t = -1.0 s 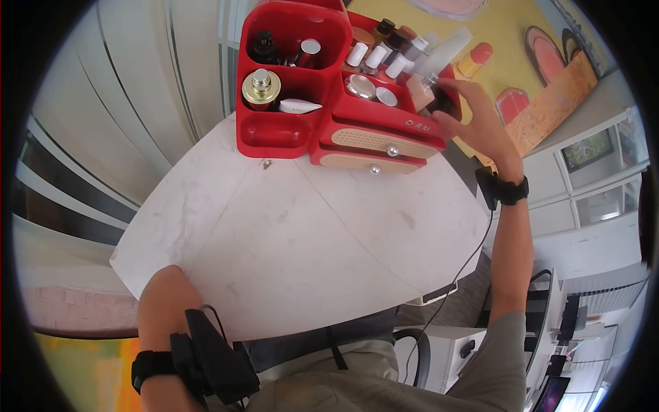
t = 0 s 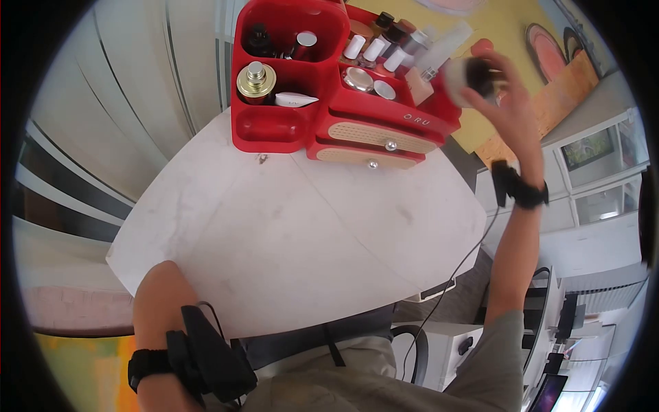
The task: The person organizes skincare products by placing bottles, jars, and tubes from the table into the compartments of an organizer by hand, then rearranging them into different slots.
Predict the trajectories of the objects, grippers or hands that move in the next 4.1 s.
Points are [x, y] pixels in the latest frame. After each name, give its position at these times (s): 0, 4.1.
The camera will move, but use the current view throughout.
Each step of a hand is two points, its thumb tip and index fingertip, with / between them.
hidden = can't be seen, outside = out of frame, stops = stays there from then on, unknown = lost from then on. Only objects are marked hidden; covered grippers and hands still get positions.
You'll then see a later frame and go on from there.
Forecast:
round jar with black lid: [470, 80] [405, 232]
pale nail polish with white cap: [372, 54] [387, 55]
right hand: [462, 92]/[473, 55] [407, 53]/[410, 42]

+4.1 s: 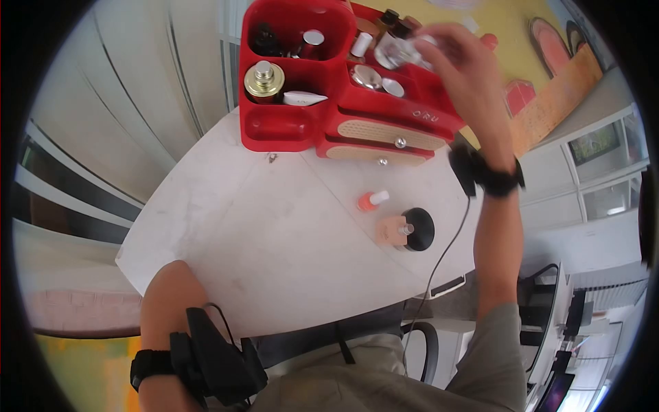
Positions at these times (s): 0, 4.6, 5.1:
pale nail polish with white cap: [394, 51] [359, 202] [359, 202]
dark jar with shiny silver lid: [367, 77] [365, 74] [351, 171]
right hand: [414, 50]/[417, 39] [350, 79]/[366, 64] unknown

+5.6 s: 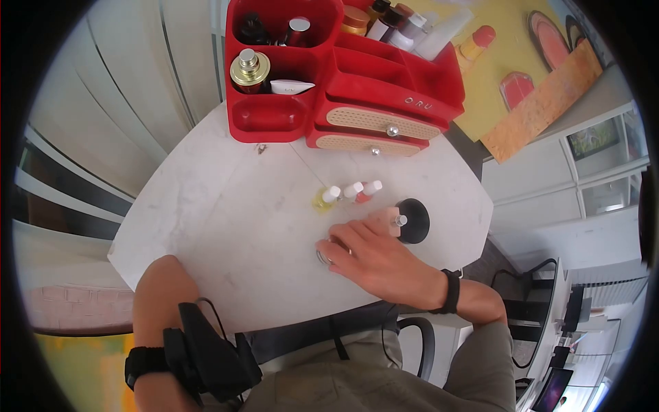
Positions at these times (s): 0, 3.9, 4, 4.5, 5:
bottle with gold top: [249, 69] [246, 277] stops
right hand: [339, 265]/[328, 247] [273, 286]/[265, 265] stops

